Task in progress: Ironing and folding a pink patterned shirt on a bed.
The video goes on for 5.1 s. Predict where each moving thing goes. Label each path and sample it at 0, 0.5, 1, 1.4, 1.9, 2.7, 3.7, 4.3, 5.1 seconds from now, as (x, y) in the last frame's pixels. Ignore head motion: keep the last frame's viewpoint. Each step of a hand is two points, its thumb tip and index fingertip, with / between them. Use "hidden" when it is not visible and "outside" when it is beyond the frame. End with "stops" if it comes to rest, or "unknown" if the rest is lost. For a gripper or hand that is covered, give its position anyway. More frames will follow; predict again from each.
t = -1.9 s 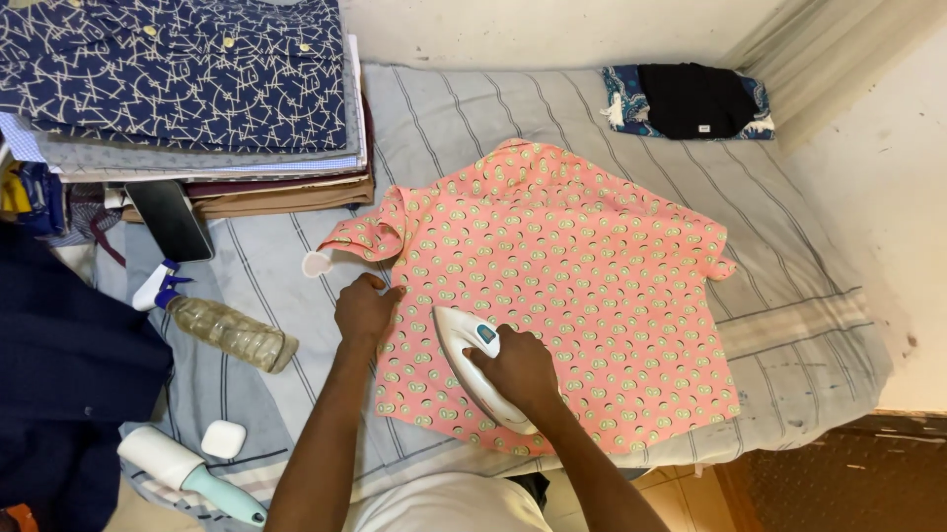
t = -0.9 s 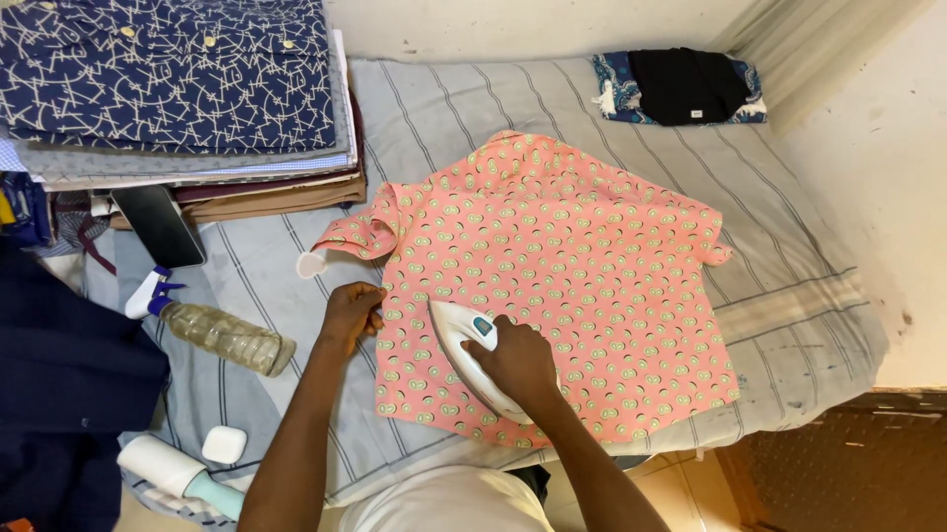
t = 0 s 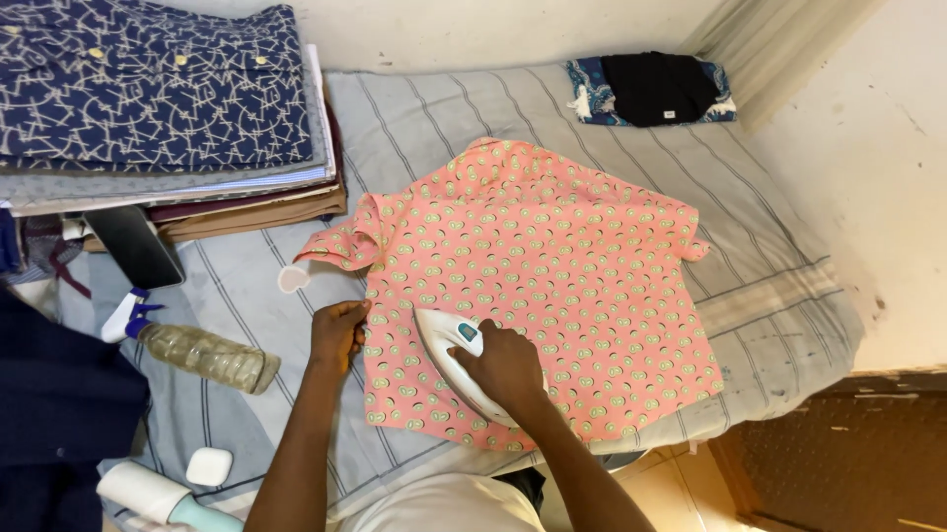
white and teal clothes iron: (463, 362) (424, 341) (415, 324) (455, 356) (429, 342) (428, 367) (427, 433) (529, 442) (539, 361)
pink patterned shirt: (533, 299) (536, 297) (535, 291) (537, 296) (535, 298) (539, 281) (515, 288) stops
left hand: (370, 302)/(373, 310) (375, 322)/(360, 312) (376, 355)/(376, 367) (375, 315)/(372, 326) (371, 323)/(366, 331) (384, 410)/(384, 423) (344, 377)/(359, 364) (418, 373)/(386, 346) (358, 326)/(356, 338)
right hand: (452, 352)/(486, 342) (408, 336)/(440, 323) (400, 318)/(427, 301) (440, 343)/(475, 333) (413, 341)/(442, 322) (412, 379)/(433, 349) (401, 450)/(428, 423) (514, 457)/(532, 430) (528, 354)/(547, 344)

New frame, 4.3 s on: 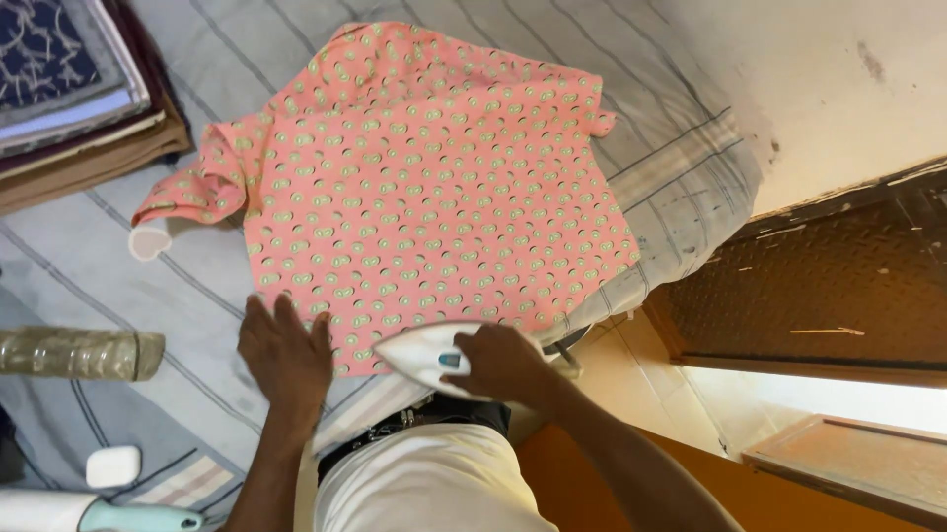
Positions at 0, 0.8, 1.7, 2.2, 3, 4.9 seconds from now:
white and teal clothes iron: (460, 359) (459, 276) (454, 327) (553, 265) (584, 281) (669, 219)
pink patterned shirt: (426, 199) (426, 199) (426, 199) (426, 199) (426, 199) (405, 255)
left hand: (328, 315)/(283, 292) (245, 276)/(248, 289) (324, 291)/(306, 278) (474, 309)/(437, 267) (516, 333)/(497, 282) (266, 417)/(246, 416)
right hand: (446, 377)/(462, 346) (447, 271)/(466, 256) (434, 339)/(455, 314) (542, 257)/(566, 255) (587, 271)/(612, 269) (701, 239)/(720, 243)

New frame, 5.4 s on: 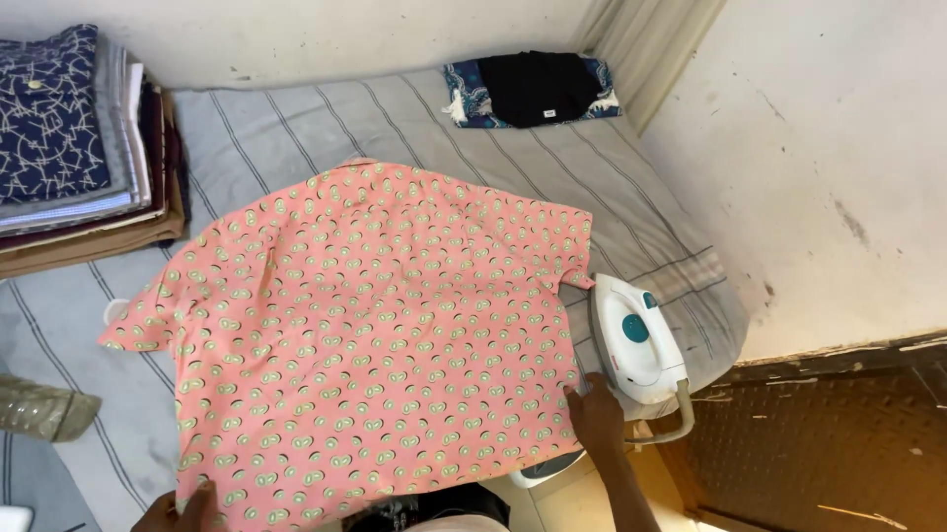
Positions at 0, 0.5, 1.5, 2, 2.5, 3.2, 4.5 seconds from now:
white and teal clothes iron: (638, 337) (638, 337) (445, 442) (253, 398) (208, 354) (201, 320) (277, 315)
pink patterned shirt: (379, 337) (389, 340) (374, 339) (388, 323) (382, 315) (384, 325) (372, 321)
left hand: (204, 485)/(197, 496) (249, 434)/(229, 428) (180, 247)/(184, 232) (225, 236)/(213, 231) (268, 218)/(257, 215) stops
right hand: (567, 390)/(584, 384) (630, 358)/(643, 366) (437, 458)/(455, 444) (228, 394)/(279, 398) (177, 343)/(228, 364) (165, 309)/(210, 335) (244, 314)/(295, 321)

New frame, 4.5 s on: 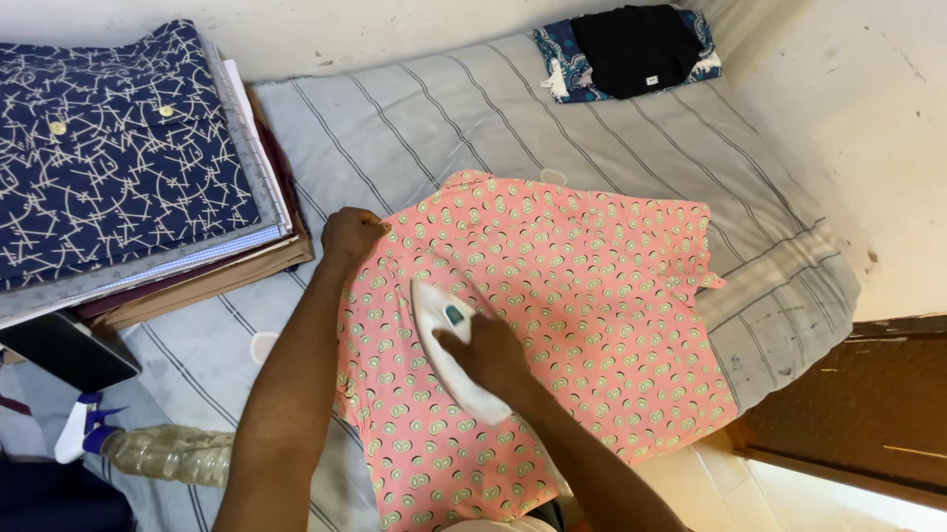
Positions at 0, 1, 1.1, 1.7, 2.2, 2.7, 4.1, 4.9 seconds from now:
white and teal clothes iron: (459, 346) (468, 422) (467, 419) (427, 416) (411, 360) (458, 403) (375, 295) (446, 416)
pink patterned shirt: (530, 337) (538, 349) (538, 349) (538, 349) (539, 342) (538, 338) (536, 333) (546, 349)
left hand: (388, 228)/(379, 229) (389, 299)/(400, 286) (392, 303)/(402, 290) (395, 296)/(404, 287) (390, 241)/(378, 233) (391, 275)/(396, 270) (365, 390)/(361, 426) (360, 405)/(359, 417)
right hand: (436, 350)/(471, 348) (448, 422)/(481, 415) (447, 420)/(482, 411) (397, 405)/(431, 422) (385, 342)/(411, 370) (433, 396)/(462, 409) (342, 273)/(379, 303) (415, 409)/(447, 417)

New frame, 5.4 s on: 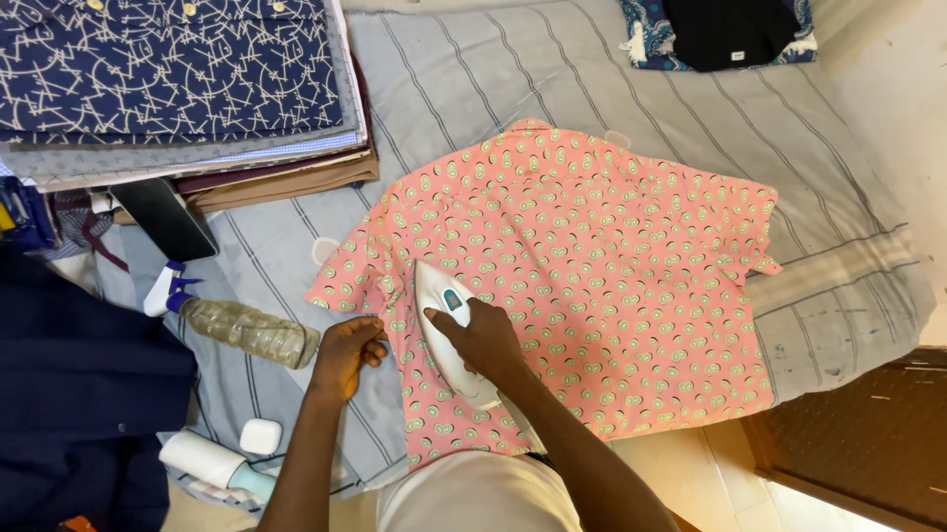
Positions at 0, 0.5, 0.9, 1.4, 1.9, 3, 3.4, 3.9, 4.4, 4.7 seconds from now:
white and teal clothes iron: (456, 330) (460, 328) (459, 328) (460, 327) (457, 327) (475, 377) (450, 356) (468, 380) (654, 376) (672, 333)
pink patterned shirt: (570, 288) (572, 289) (569, 287) (570, 288) (567, 284) (571, 291) (567, 292) (550, 277) (525, 282) (525, 282)
left hand: (377, 321)/(382, 328) (397, 325)/(394, 342) (384, 324)/(388, 336) (395, 325)/(391, 348) (384, 329)/(384, 340) (395, 351)/(389, 379) (400, 379)/(396, 392) (394, 374)/(390, 363) (465, 354)/(434, 322) (483, 316)/(451, 295)
right hand: (431, 315)/(459, 335) (433, 313)/(461, 332) (434, 315)/(460, 332) (433, 314)/(459, 331) (432, 313)/(460, 326) (445, 393)/(477, 368) (422, 367)/(457, 341) (442, 407)/(471, 380) (644, 356)/(671, 368) (665, 315)/(686, 328)

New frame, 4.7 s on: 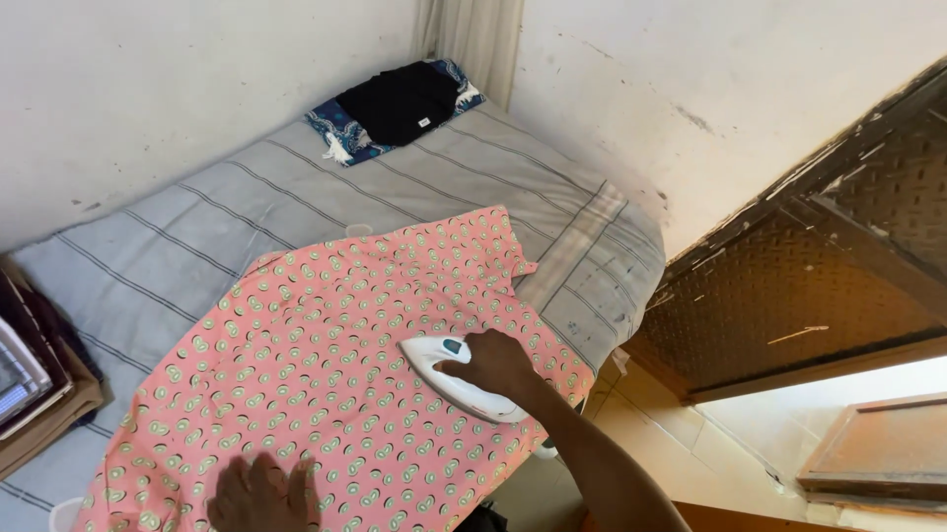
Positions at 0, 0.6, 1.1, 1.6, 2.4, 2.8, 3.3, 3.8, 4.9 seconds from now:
white and teal clothes iron: (465, 375) (380, 307) (432, 381) (557, 362) (444, 293) (416, 265) (583, 365) (565, 275) (565, 275)
pink patterned shirt: (348, 384) (348, 384) (348, 384) (348, 384) (350, 392) (352, 387) (362, 383) (354, 381) (299, 443)
left hand: (299, 464)/(261, 461) (264, 403)/(207, 397) (267, 397)/(212, 390) (249, 403)/(204, 407) (305, 263)/(304, 263) (315, 280)/(309, 265) (318, 270)/(314, 261) (446, 236)/(438, 212) (218, 352)/(222, 336)
right hand: (442, 369)/(475, 363) (341, 286)/(372, 293) (406, 378)/(442, 366) (544, 350)/(576, 361) (413, 291)/(442, 288) (385, 262)/(415, 261) (565, 350)/(599, 355) (555, 350)/(567, 363) outside

